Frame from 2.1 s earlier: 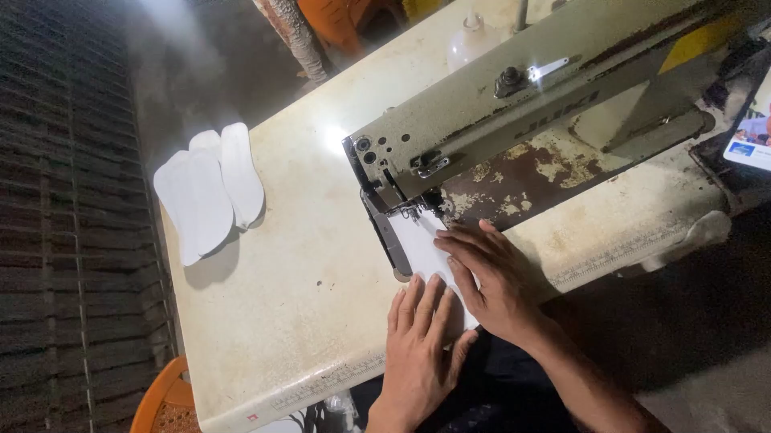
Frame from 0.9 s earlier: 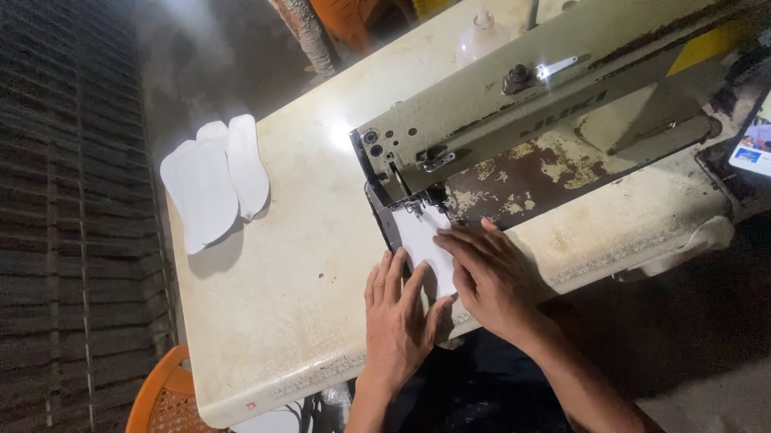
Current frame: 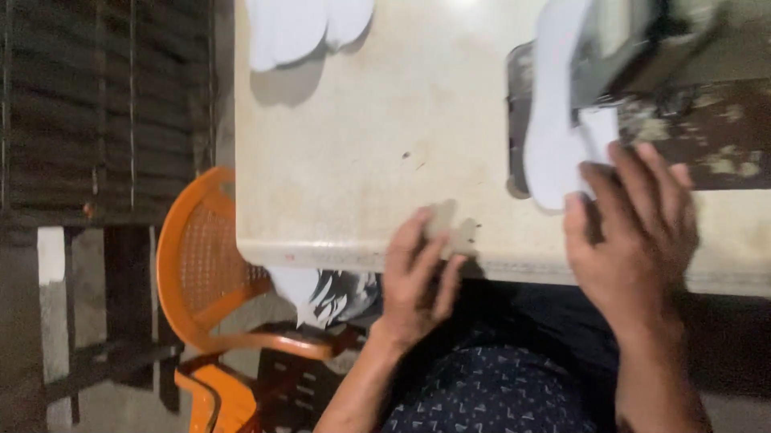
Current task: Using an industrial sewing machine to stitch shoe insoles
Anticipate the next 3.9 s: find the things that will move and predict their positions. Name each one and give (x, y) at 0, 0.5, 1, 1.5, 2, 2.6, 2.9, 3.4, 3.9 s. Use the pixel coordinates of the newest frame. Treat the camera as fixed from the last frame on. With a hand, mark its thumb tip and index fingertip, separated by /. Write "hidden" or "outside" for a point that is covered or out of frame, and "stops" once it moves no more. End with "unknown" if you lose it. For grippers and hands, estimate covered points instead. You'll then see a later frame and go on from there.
white shoe insole: (558, 106) (545, 85) (557, 53) outside stops
white shoe insole: hidden hidden (288, 276) (294, 277) (200, 256) (554, 288) (564, 264) (560, 219) (556, 209)
left hand: (458, 258)/(443, 229) (282, 264)/(260, 261) (314, 272)/(292, 278) (306, 288)/(287, 282) (229, 285)/(220, 275) (520, 313)/(531, 297) (526, 290)/(539, 271) (525, 246)/(537, 232) (521, 126)/(534, 70)
right hand: (577, 191)/(584, 172) (575, 184)/(576, 173) (561, 191)/(578, 160) (560, 194)/(577, 160) (563, 196)/(580, 167) (572, 222)/(560, 189) (579, 218)/(573, 190) (563, 227)/(578, 190) (555, 239)/(571, 188)

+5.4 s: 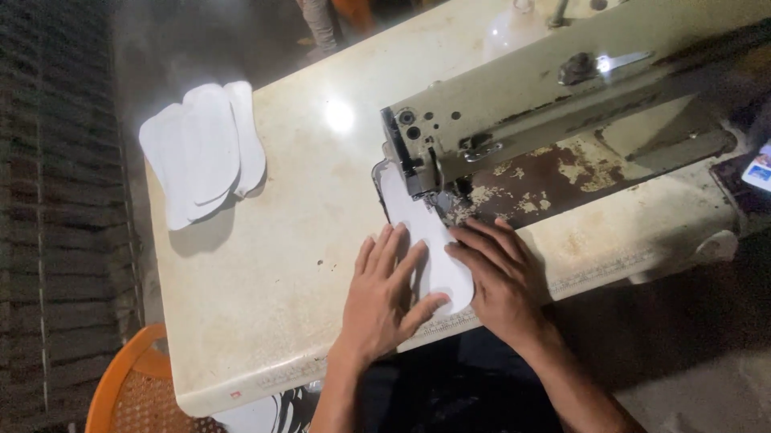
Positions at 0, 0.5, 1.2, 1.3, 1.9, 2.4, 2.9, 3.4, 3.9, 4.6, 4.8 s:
white shoe insole: (424, 238) (417, 229) (415, 215) (414, 211) (408, 203) (405, 196) (397, 185) (386, 175) (373, 193) (374, 234) (380, 246)
left hand: (451, 302)/(424, 245) (455, 304)/(423, 238) (435, 283)/(408, 222) (430, 279)/(406, 218) (406, 233)/(402, 195) (395, 222)/(409, 181) (397, 220)/(409, 178) (398, 218)/(397, 183) (399, 238)/(380, 203) (405, 272)/(386, 240) (412, 283)/(394, 252)
right hand: (465, 261)/(447, 249) (458, 254)/(446, 243) (455, 252)/(448, 243) (455, 254)/(449, 243) (443, 259)/(444, 249) (437, 262)/(435, 246) (428, 267)/(432, 236) (423, 265)/(437, 228) stops

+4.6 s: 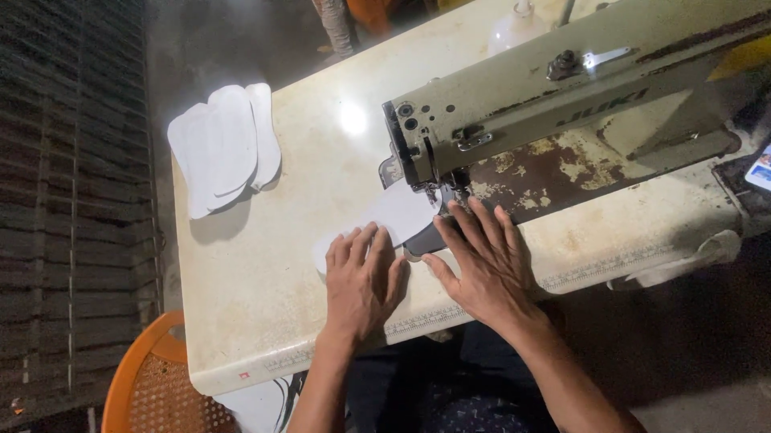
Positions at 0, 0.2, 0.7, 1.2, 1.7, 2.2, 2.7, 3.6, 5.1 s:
white shoe insole: (378, 225) (384, 236) (402, 239) (411, 233) (412, 228) (420, 203) (413, 203) (398, 193) (380, 169)
left hand: (407, 261)/(390, 232) (412, 272)/(397, 242) (420, 291)/(402, 257) (445, 314)/(423, 278) (422, 311)/(429, 282) (447, 301)/(439, 266) (434, 278)/(429, 263) (426, 260)/(417, 233) (403, 200)/(407, 171)
right hand: (424, 259)/(437, 223) (425, 259)/(437, 223) (434, 256)/(438, 221) (444, 247)/(441, 224) (445, 247)/(441, 223) (462, 232)/(453, 216) (468, 237)/(463, 218) (437, 251)/(440, 231) (424, 261)/(436, 224)

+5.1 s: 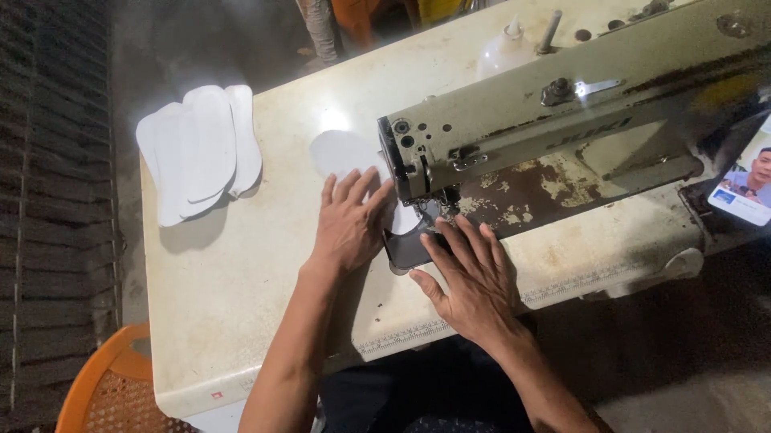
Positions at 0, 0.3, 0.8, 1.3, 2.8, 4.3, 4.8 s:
white shoe insole: (367, 180) (357, 216) (400, 265) (430, 267) (413, 224) (409, 204) (400, 190)
left hand: (389, 212)/(393, 182) (387, 238)/(372, 211) (428, 320)/(401, 278) (461, 337)/(447, 307) (241, 400)/(209, 410) unknown
right hand: (411, 276)/(424, 238) (412, 275)/(426, 240) (427, 269)/(436, 242) (449, 263)/(437, 248) (431, 271)/(433, 259) (426, 279)/(432, 251) (426, 280)/(430, 246)

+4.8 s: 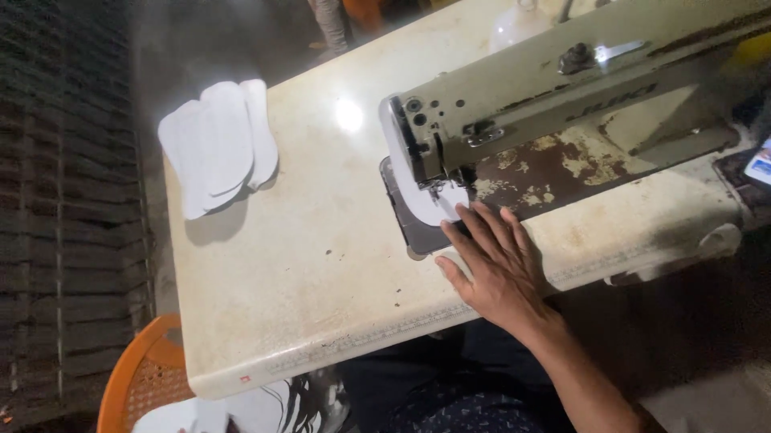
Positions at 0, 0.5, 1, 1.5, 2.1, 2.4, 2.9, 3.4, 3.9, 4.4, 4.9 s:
white shoe insole: (408, 171) (408, 164) (407, 80) (407, 80) (407, 80) (407, 80) (367, 107) (343, 146) (182, 107) (216, 142) (216, 142)
white shoe insole: hidden (211, 362) (455, 316) (447, 305) (446, 277) (445, 276) (445, 263) (440, 252) (435, 241) (431, 227) (431, 219)
right hand: (438, 261)/(441, 226) (439, 260)/(446, 221) (458, 281)/(440, 248) (461, 258)/(441, 242) (464, 272)/(450, 246) (463, 279)/(450, 240) (456, 284)/(454, 243) (472, 280)/(446, 252) (462, 280)/(444, 249) (450, 283)/(442, 249) (442, 277)/(448, 245)

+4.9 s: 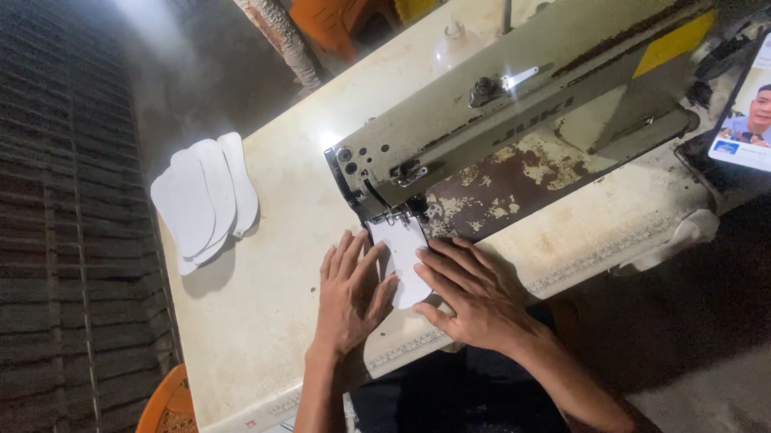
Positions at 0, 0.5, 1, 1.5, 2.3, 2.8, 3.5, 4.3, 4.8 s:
white shoe insole: (400, 245) (393, 234) (388, 228) (383, 221) (370, 214) (352, 216) (350, 254) (393, 272) (400, 272)
left hand: (396, 280)/(383, 242) (383, 273)/(384, 230) (377, 266)/(384, 222) (375, 257)/(387, 214) (373, 245)/(379, 225) (383, 253)/(374, 229) (385, 269)/(371, 237) (419, 325)/(405, 289) (442, 344)/(417, 304)
right hand: (416, 303)/(417, 270) (420, 293)/(422, 271) (416, 292)/(418, 263) (408, 294)/(414, 255) (402, 296)/(409, 248) (403, 299)/(410, 248) (405, 299)/(411, 248) (421, 281)/(419, 258) (428, 279)/(421, 260)

